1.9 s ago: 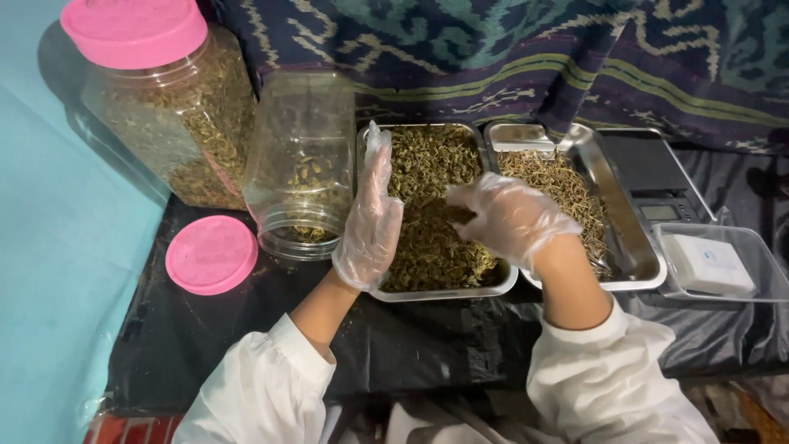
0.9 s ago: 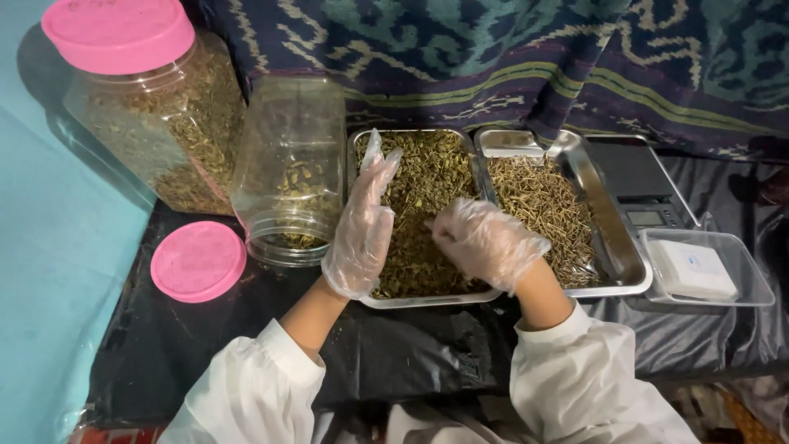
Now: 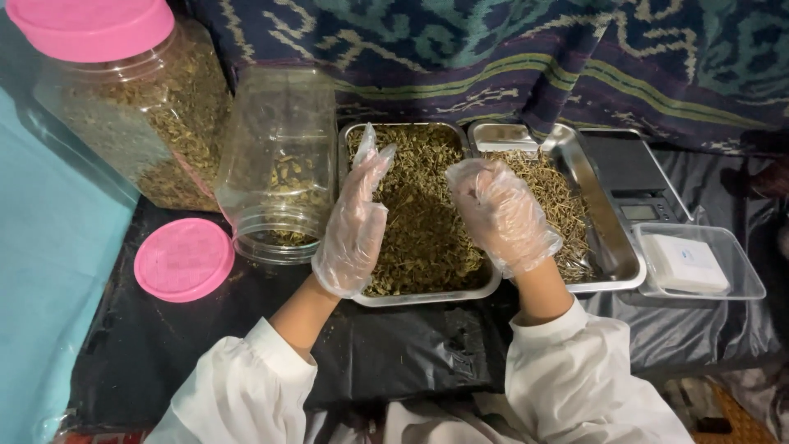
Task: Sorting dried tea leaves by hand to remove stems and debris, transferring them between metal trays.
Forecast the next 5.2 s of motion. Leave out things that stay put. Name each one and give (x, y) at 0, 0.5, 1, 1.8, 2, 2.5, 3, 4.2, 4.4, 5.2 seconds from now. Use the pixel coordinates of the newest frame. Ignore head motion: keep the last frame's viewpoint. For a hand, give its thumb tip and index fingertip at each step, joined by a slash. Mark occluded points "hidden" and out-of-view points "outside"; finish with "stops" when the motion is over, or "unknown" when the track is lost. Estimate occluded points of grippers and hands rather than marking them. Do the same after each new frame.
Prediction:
small pinch of dried tea stems: (472, 194) (462, 180) (466, 186) hidden hidden hidden hidden hidden hidden hidden
small pinch of dried tea stems: hidden hidden hidden hidden hidden hidden hidden (433, 209) (444, 209) (452, 213)
left hand: (383, 205)/(390, 152) (386, 208)/(389, 157) (384, 209)/(388, 155) (395, 218)/(401, 164) (397, 219)/(403, 170) (398, 213)/(405, 177) (395, 212)/(388, 166) (394, 215)/(390, 157) (394, 213)/(384, 154) (396, 214)/(400, 164)
right hand: (469, 193)/(457, 185) (479, 191)/(457, 173) (485, 188)/(473, 184) (535, 190)/(535, 188) (515, 190)/(506, 182) (448, 204)/(439, 203) (457, 203)/(436, 173) (440, 211)/(435, 205) (447, 207)/(439, 199) (476, 226)/(455, 214)

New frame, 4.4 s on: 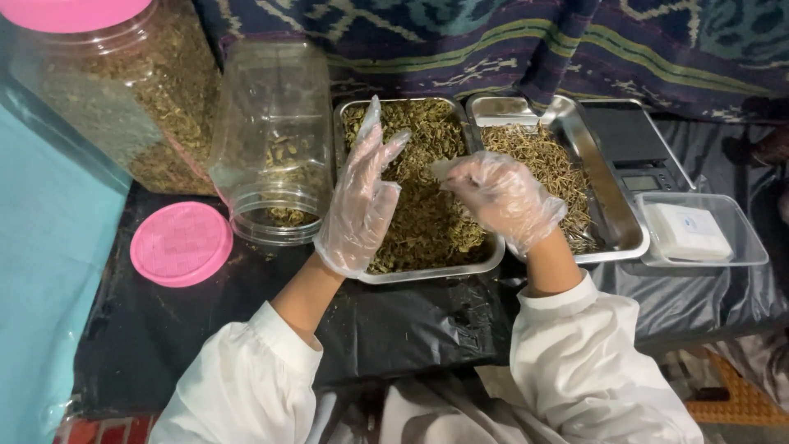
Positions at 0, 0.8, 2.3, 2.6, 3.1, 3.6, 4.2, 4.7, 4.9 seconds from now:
small pinch of dried tea stems: (446, 181) (454, 187) hidden hidden hidden (411, 189) (432, 182) (417, 189) (410, 191)
left hand: (396, 183)/(384, 122) (399, 183)/(402, 131) (400, 189)/(404, 134) (403, 186)/(404, 132) (399, 186)/(405, 131) (398, 182)/(404, 127) (397, 183)/(400, 127) stops
right hand: (450, 179)/(442, 171) (479, 199)/(458, 188) (440, 231)/(427, 191) (432, 200)/(415, 149) (409, 208)/(394, 188) (424, 193)/(412, 192) (437, 179)/(433, 179) (409, 192)/(402, 187) (422, 189)/(414, 182)

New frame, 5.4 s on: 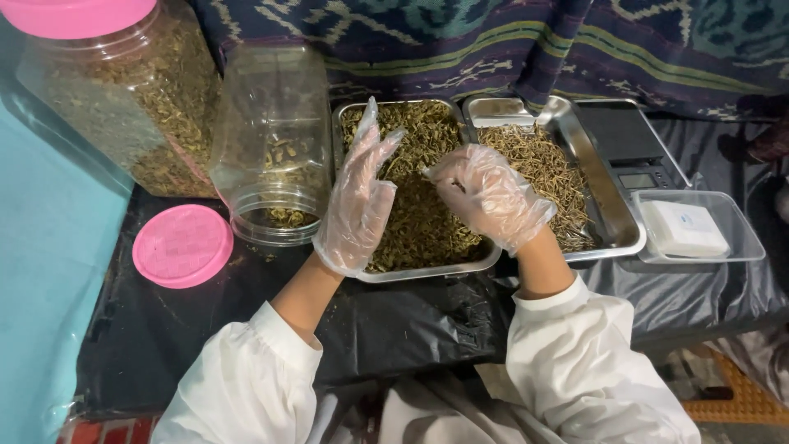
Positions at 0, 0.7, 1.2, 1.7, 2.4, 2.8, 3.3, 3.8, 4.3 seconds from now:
thin dried tea stem: hidden hidden hidden hidden hidden (427, 165) (399, 181) (416, 186) hidden
right hand: (442, 179)/(437, 161) (551, 151)/(551, 152) (572, 145)/(566, 126) (447, 204)/(421, 183) (413, 217)/(397, 191) (434, 169)/(429, 155) (402, 205)/(386, 183) (424, 179)/(421, 174) (529, 152)/(520, 138)

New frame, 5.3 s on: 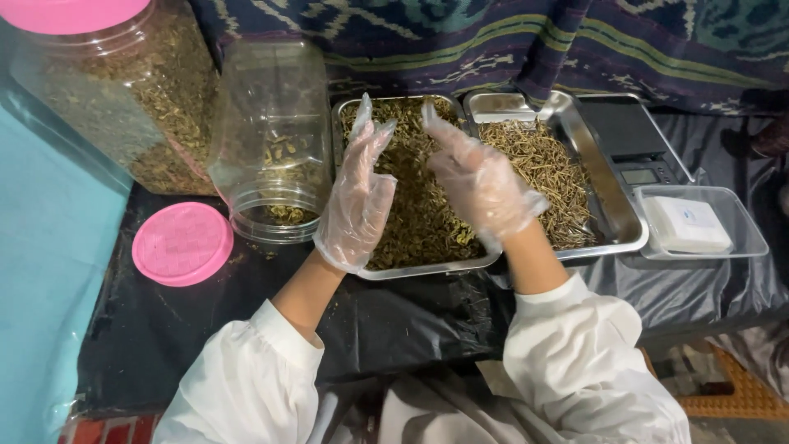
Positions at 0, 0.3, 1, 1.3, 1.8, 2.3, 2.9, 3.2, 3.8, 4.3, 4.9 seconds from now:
thin dried tea stem: hidden hidden hidden hidden hidden hidden (413, 207) (424, 208) (449, 175) hidden hidden
right hand: (464, 168)/(451, 159) (485, 195)/(473, 189) (442, 208)/(438, 206) (430, 188)/(410, 162) (450, 172)/(440, 150) (459, 187)/(445, 175) (439, 214)/(429, 208) (436, 211)/(429, 207) (458, 170)/(453, 165) (502, 143)/(520, 135) (471, 166)/(468, 150)

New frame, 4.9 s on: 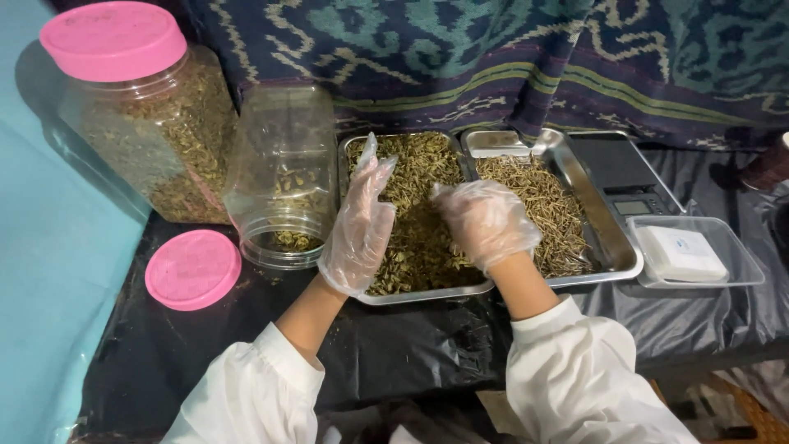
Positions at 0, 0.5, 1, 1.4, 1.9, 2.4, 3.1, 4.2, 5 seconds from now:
right hand: (467, 198)/(463, 183) (463, 205)/(463, 194) (510, 188)/(508, 189) (493, 186)/(487, 172) (425, 200)/(414, 194) (448, 196)/(444, 171) (457, 197)/(457, 199) (455, 211)/(448, 216) (528, 173)/(528, 168)

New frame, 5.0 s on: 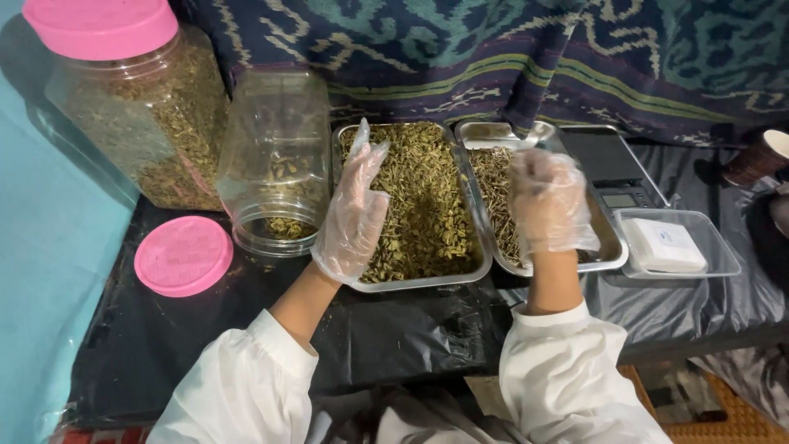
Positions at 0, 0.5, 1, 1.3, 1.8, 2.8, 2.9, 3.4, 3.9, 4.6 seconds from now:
small pinch of dried tea stems: hidden hidden (433, 182) (436, 178) (428, 187) (395, 225) (396, 220) (430, 192) hidden hidden
left hand: (387, 193)/(384, 148) (380, 187)/(364, 135) (378, 192)/(364, 140) (375, 194)/(368, 140) stops
right hand: (521, 164)/(522, 159) (406, 189)/(410, 187) (442, 188)/(428, 169) (440, 188)/(437, 173) (461, 186)/(458, 181) (396, 234)/(403, 222) (396, 231)/(412, 217) (433, 194)/(432, 191) (511, 181)/(510, 165) (410, 214)/(411, 211)

